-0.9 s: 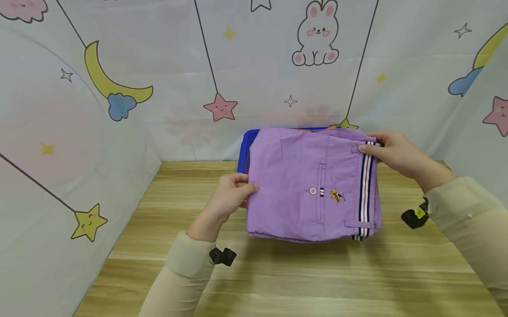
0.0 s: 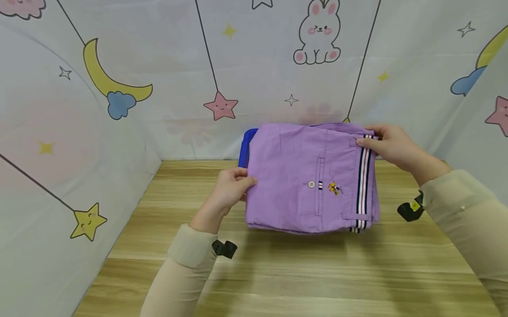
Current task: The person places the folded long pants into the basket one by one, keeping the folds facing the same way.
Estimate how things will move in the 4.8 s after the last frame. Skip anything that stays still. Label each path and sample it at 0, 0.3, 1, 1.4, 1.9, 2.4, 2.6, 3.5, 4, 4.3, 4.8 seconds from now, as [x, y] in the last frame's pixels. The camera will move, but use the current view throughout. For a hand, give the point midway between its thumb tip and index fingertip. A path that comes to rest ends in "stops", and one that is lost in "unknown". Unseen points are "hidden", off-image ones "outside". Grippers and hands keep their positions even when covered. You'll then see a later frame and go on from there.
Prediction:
folded purple pants: [312, 178] [312, 175] [312, 168] [310, 165] [308, 163] [308, 158] [307, 155] [304, 149] [304, 154] stops
left hand: [252, 176] [251, 174] [252, 167] [250, 163] [248, 161] [248, 158] [248, 158] [246, 151] [251, 158] [252, 160] [252, 162]
right hand: [350, 136] [349, 134] [348, 126] [346, 123] [343, 119] [341, 114] [341, 110] [334, 106] [333, 112] [332, 119] [334, 128]

